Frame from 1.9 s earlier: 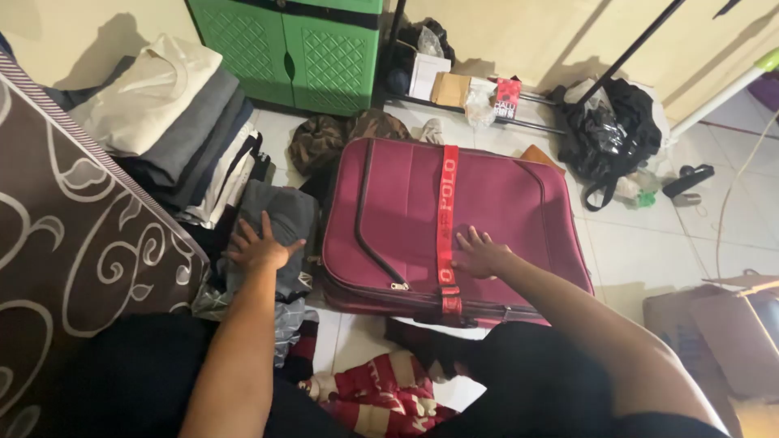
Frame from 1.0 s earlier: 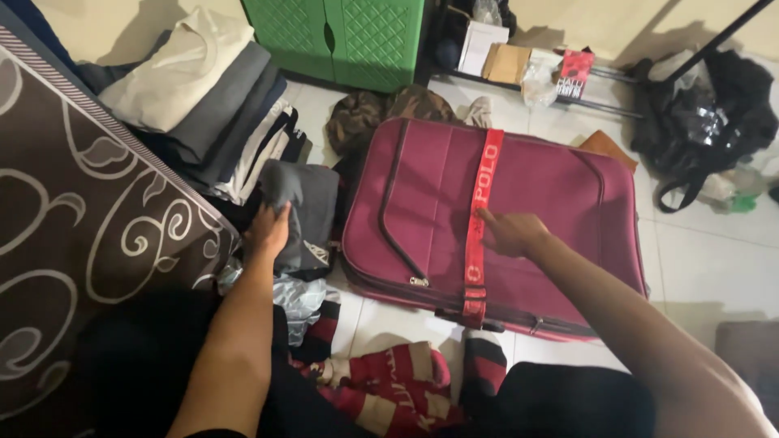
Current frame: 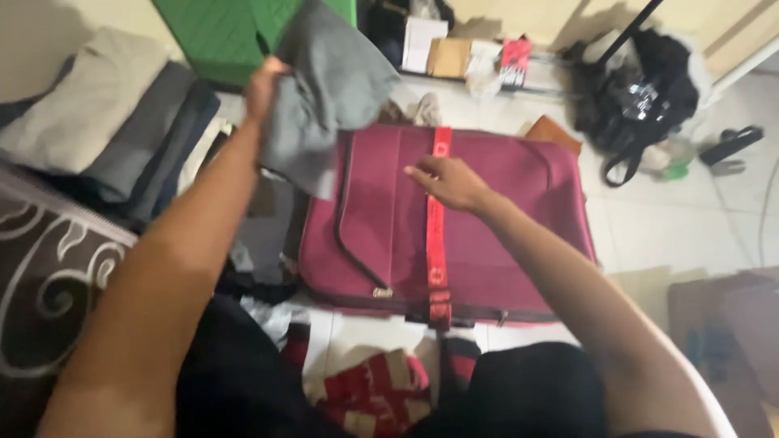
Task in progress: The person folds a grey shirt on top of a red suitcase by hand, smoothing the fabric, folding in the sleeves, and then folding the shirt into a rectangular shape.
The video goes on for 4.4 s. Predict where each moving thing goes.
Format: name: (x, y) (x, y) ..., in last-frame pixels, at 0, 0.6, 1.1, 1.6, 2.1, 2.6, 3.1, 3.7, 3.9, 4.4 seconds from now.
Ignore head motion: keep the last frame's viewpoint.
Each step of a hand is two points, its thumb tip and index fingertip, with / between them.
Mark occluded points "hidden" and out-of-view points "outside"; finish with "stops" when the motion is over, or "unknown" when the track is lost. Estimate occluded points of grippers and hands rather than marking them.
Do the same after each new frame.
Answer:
grey t-shirt: (323, 95) (413, 155) (389, 211) (390, 232) (396, 223) (380, 226) (380, 228) (416, 184) (418, 180) (395, 172)
left hand: (281, 71)/(290, 69) (355, 107)/(400, 130) (365, 146)/(357, 155) (377, 203)/(376, 196) (372, 192)/(357, 186) (328, 200)/(320, 184) (323, 186)/(314, 178) (323, 141)/(319, 141) (285, 124)/(287, 131) (378, 176)/(387, 141)
right hand: (407, 169)/(417, 180) (432, 137)/(429, 134) (387, 294)/(372, 283) (420, 203)/(446, 168) (451, 167)/(450, 176) (507, 179)/(512, 180) (454, 183)/(454, 178) (553, 147)/(544, 153) (575, 138)/(572, 145) (435, 197)/(431, 197)

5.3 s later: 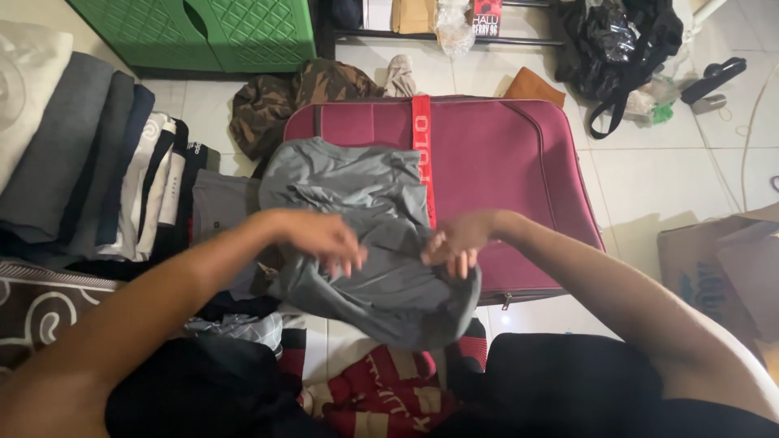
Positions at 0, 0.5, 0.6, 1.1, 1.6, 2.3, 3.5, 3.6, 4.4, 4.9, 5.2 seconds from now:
grey t-shirt: (365, 240) (364, 242) (363, 245) (381, 231) (388, 221) (393, 218) (402, 192) (400, 196) (401, 212) (404, 203) (404, 212)
left hand: (358, 255)/(362, 269) (283, 165)/(256, 143) (269, 166)/(261, 151) (282, 159)/(272, 154) (265, 156)/(254, 140) (273, 139)/(268, 138) (371, 204)/(358, 190) (372, 227)/(354, 207) (332, 317)/(346, 250) (306, 319)/(337, 249) (286, 315)/(332, 251)
right hand: (426, 264)/(434, 261) (387, 215)/(369, 188) (393, 190)/(389, 182) (461, 158)/(457, 159) (515, 151)/(516, 128) (532, 138)/(546, 127) (433, 186)/(453, 186) (419, 230)/(460, 237) (512, 212)/(529, 204) (564, 198)/(590, 216) (566, 228)/(598, 257)

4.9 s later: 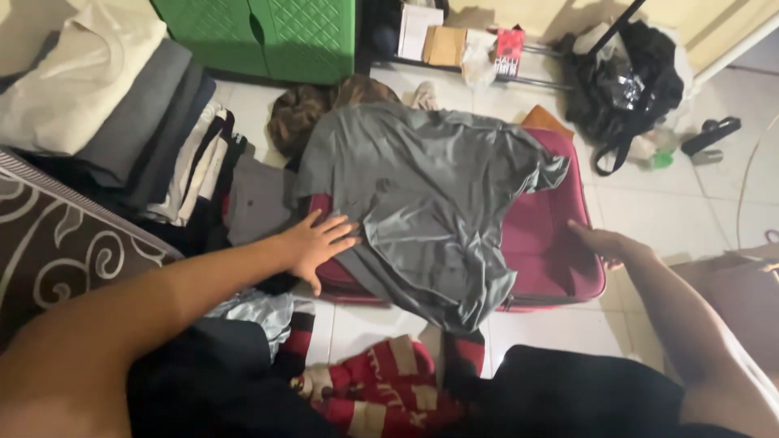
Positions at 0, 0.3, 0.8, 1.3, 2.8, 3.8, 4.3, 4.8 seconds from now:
grey t-shirt: (420, 204) (419, 213) (417, 214) (417, 214) (410, 219) (406, 220) (406, 220) (412, 213)
red suitcase with POLO strap: (450, 213) (448, 226) (442, 229) stops
left hand: (317, 300)/(353, 241) (298, 295)/(349, 241) (341, 276)/(347, 242) (356, 249)/(354, 221) (345, 241)/(332, 237) (355, 221)/(346, 218) (362, 188)/(364, 172) (370, 190)/(373, 142)
right hand: (566, 220)/(589, 242) (566, 245)/(595, 275) (557, 221)/(584, 220) (460, 271)/(475, 271) (494, 228)/(507, 228) (472, 224)/(483, 224) (455, 189)/(473, 169) (462, 171)/(478, 143)

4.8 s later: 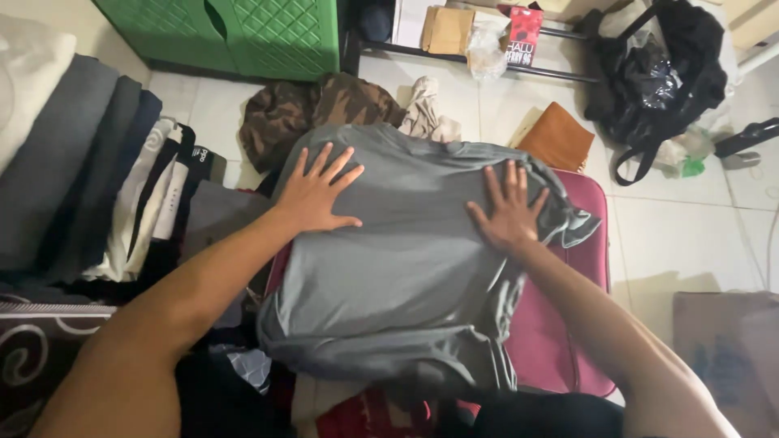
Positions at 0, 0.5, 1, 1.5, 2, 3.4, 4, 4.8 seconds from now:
grey t-shirt: (408, 247) (417, 249) (412, 254) (407, 261) (409, 262) (416, 258) (418, 266) (415, 268)
left hand: (359, 226)/(362, 168) (358, 184)/(356, 139) (367, 312)/(360, 286) (327, 340)/(314, 326) (306, 364)/(293, 349) (328, 325)/(333, 263) (320, 373)/(368, 327) (341, 385)/(373, 350)
right hand: (467, 202)/(487, 166) (501, 200)/(512, 162) (442, 315)/(457, 303) (465, 315)/(466, 305) (461, 387)/(471, 380) (565, 321)/(569, 321) (432, 403)/(416, 330) (436, 394)/(424, 334)

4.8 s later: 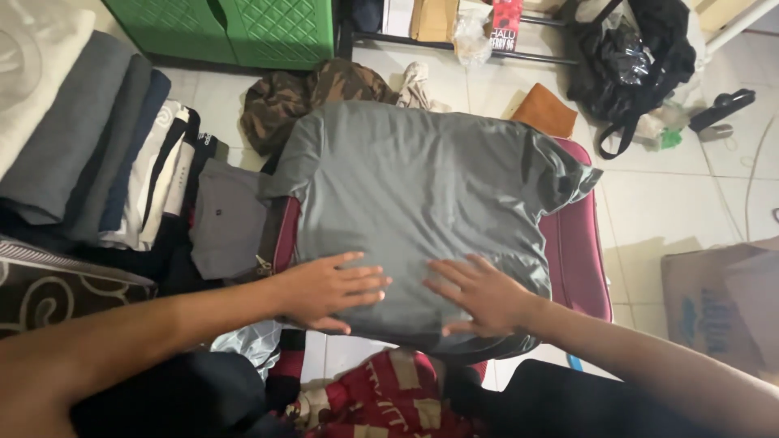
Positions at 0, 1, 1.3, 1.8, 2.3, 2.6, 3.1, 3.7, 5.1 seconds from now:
grey t-shirt: (416, 221) (425, 223) (419, 223) (413, 223) (448, 225) (455, 225) (456, 207) stops
left hand: (352, 333)/(381, 299) (461, 290)/(466, 279) (501, 252)/(528, 244) (522, 275)/(542, 282) (561, 276)/(582, 277) (466, 214)/(467, 201) (341, 162)/(337, 131) (341, 157)/(334, 125) (332, 165)/(320, 147)
right hand: (442, 336)/(428, 283) (568, 114)/(574, 117) (549, 142)/(561, 129) (571, 137)/(577, 141) (615, 132)/(642, 125) (498, 164)/(515, 143) (391, 334)/(372, 326) (362, 345)/(358, 340) (322, 339)/(322, 333)

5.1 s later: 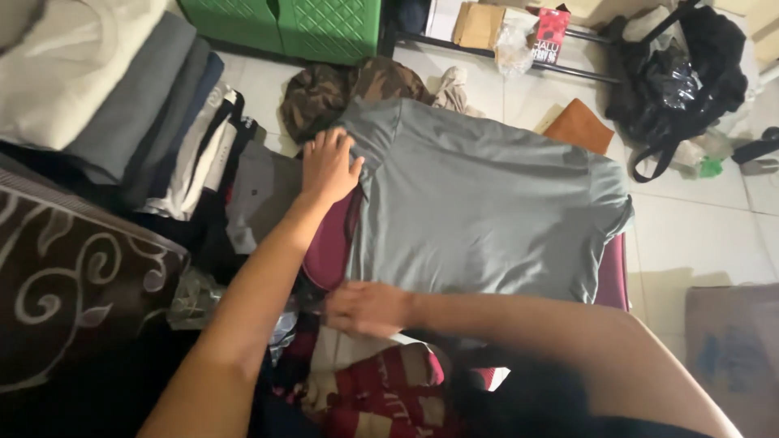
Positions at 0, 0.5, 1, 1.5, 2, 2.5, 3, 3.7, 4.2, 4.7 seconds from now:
grey t-shirt: (477, 219) (475, 229) (477, 227) (478, 230) (475, 234) (474, 230) (470, 233) (470, 244) (461, 234) (468, 232)
left hand: (360, 162)/(350, 143) (350, 301)/(324, 309) (351, 320)/(332, 327) (362, 339)/(344, 329) (339, 340)/(326, 352) (361, 310)/(336, 323) (344, 335)/(322, 338) (341, 366)/(328, 355) (319, 350)/(310, 344) (369, 263)/(370, 243)
right hand: (333, 329)/(333, 323) (396, 240)/(388, 228) (371, 220)/(362, 215) (362, 229)/(355, 216) (380, 233)/(378, 216) (381, 264)/(374, 224) (386, 287)/(376, 249) (395, 333)/(380, 276) (416, 297)/(412, 250) (521, 237)/(523, 217)

